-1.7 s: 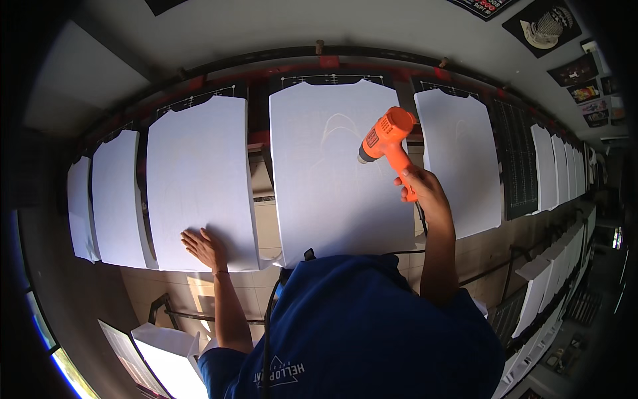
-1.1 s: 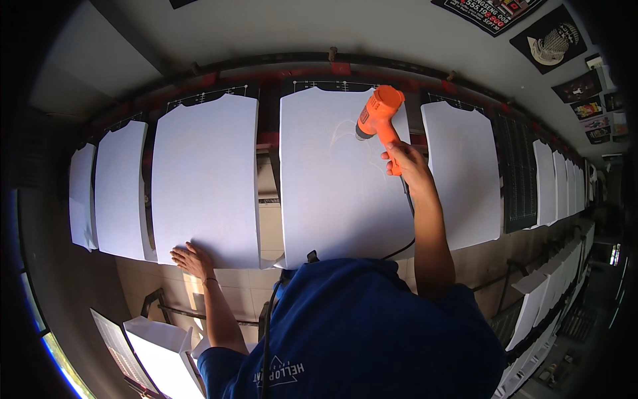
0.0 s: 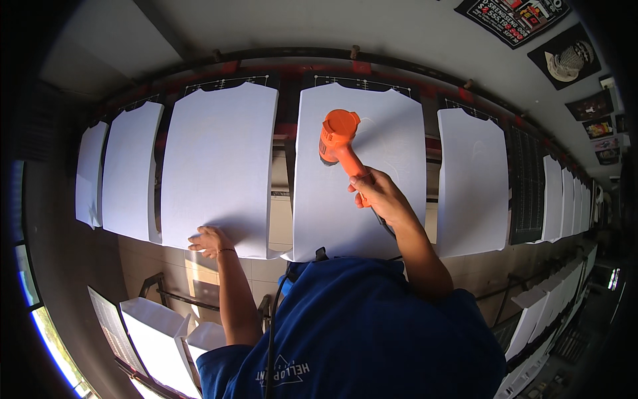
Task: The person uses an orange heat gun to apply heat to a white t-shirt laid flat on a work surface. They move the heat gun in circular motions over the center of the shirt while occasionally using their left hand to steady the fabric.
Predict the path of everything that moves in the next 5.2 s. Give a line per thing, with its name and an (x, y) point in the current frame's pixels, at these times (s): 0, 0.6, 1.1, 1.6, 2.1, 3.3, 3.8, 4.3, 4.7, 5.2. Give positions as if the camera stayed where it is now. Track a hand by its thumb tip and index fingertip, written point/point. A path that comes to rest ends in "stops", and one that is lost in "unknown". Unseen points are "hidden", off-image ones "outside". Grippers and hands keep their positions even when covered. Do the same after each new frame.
orange heat gun: (338, 138) (359, 140) (426, 157) (351, 148) (415, 160) (371, 161) (439, 176) (346, 168) (381, 172) (427, 182)
left hand: (199, 227)/(189, 240) (202, 223)/(192, 234) (199, 222)/(190, 235) (199, 220)/(190, 232) (198, 222)/(189, 234) (199, 220)/(191, 232) (199, 222)/(189, 235) (199, 221)/(190, 233) (207, 223)/(195, 228) (211, 228)/(198, 228)
right hand: (353, 179)/(349, 179) (373, 177)/(368, 177) (431, 187)/(424, 188) (370, 187)/(363, 188) (427, 195)/(419, 194) (387, 200)/(380, 201) (445, 209)/(436, 208) (363, 208)/(356, 207) (394, 209)/(386, 209) (432, 215)/(424, 214)

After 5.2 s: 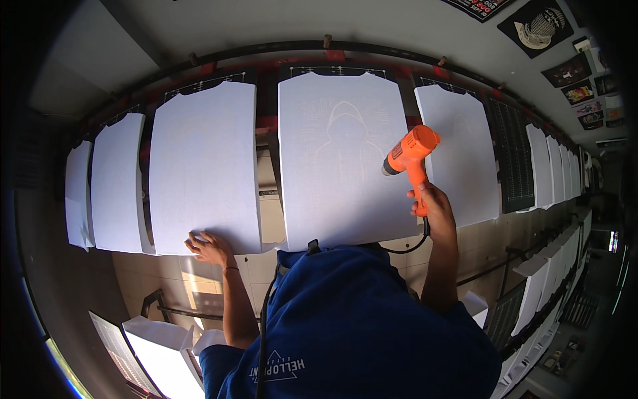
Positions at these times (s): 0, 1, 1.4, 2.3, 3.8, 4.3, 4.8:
orange heat gun: (412, 153) (340, 153) (397, 156) (338, 159) (324, 164) (309, 178) (313, 191)
right hand: (422, 183)/(414, 185) (360, 190)/(354, 193) (411, 190)/(405, 191) (362, 197)/(354, 197) (351, 203)/(344, 203) (343, 212)/(336, 210) (347, 224)/(339, 220)

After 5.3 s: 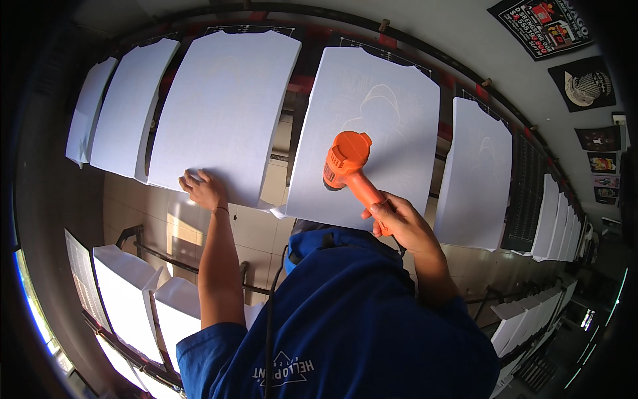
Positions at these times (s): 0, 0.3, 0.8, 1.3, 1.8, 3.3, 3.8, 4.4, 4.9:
orange heat gun: (347, 160) (372, 135) (372, 146) (381, 152) (388, 158) (409, 125) (409, 176) (419, 171) (426, 172)
left hand: (200, 170)/(186, 172) (200, 170)/(186, 171) (200, 170)/(186, 171) (200, 170)/(187, 171) (199, 171)/(186, 171) (273, 161)/(255, 144) (343, 140)/(335, 115) (344, 160)/(340, 134) unknown
right hand: (374, 202)/(364, 197) (385, 183)/(378, 180) (391, 192)/(382, 189) (399, 197)/(391, 193) (406, 202)/(397, 197) (414, 169)/(404, 169) (420, 217)/(409, 213) (427, 212)/(415, 209) (435, 215)/(424, 210)

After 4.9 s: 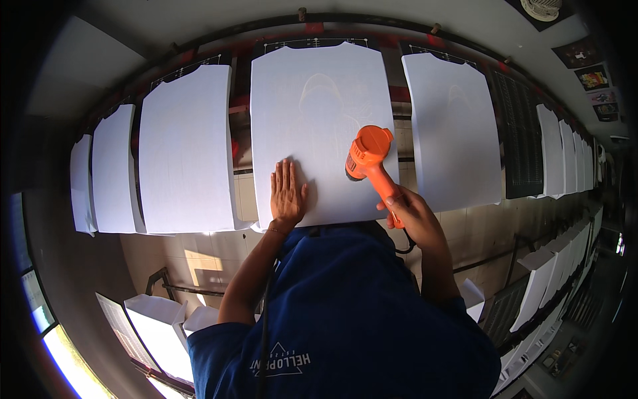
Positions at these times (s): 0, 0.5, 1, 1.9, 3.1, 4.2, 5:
orange heat gun: (368, 153) (373, 149) (373, 129) (403, 166) (396, 152) (349, 76) (515, 181)
right hand: (389, 196)/(382, 192) (397, 190)/(388, 187) (392, 172)/(386, 171) (416, 206)/(406, 206) (412, 193)/(403, 192) (360, 117)/(354, 112) (508, 213)/(499, 204)

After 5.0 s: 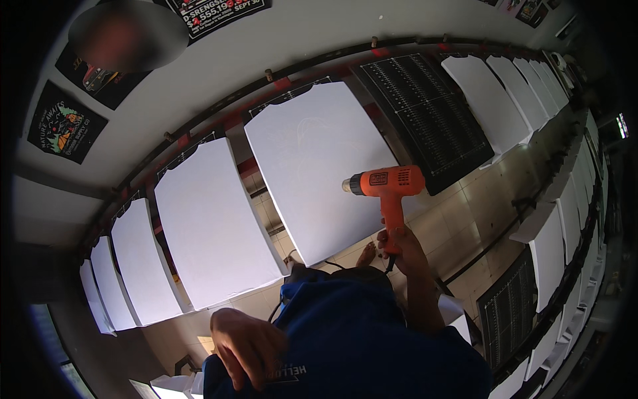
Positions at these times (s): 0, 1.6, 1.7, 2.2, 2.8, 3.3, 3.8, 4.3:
orange heat gun: (390, 186) (252, 103) (253, 102) (254, 107) (259, 100) (268, 116) (272, 97) (280, 95)
left hand: (239, 389)/(263, 387) (308, 309)/(327, 326) (308, 307)/(327, 325) (309, 302)/(327, 319) (272, 279)/(273, 286) (261, 193)/(244, 184) stops
right hand: (391, 231)/(384, 222) (273, 122)/(281, 129) (274, 121)/(281, 128) (278, 126)/(286, 133) (281, 120)/(287, 127) (294, 128)/(302, 134) (295, 116)/(301, 123) (301, 114)/(307, 121)

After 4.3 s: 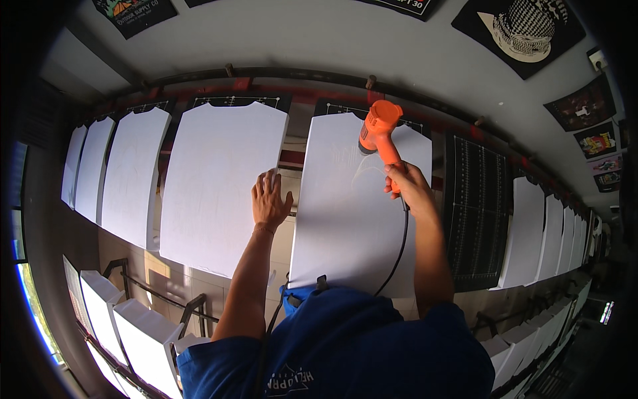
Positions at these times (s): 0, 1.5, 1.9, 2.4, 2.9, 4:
orange heat gun: (380, 128) (349, 163) (370, 160) (384, 140) (392, 131) (406, 149)
right hand: (388, 166)/(386, 173) (370, 207)/(371, 210) (389, 204)/(389, 206) (396, 180)/(394, 185) (398, 173)/(397, 176) (416, 190)/(415, 194)

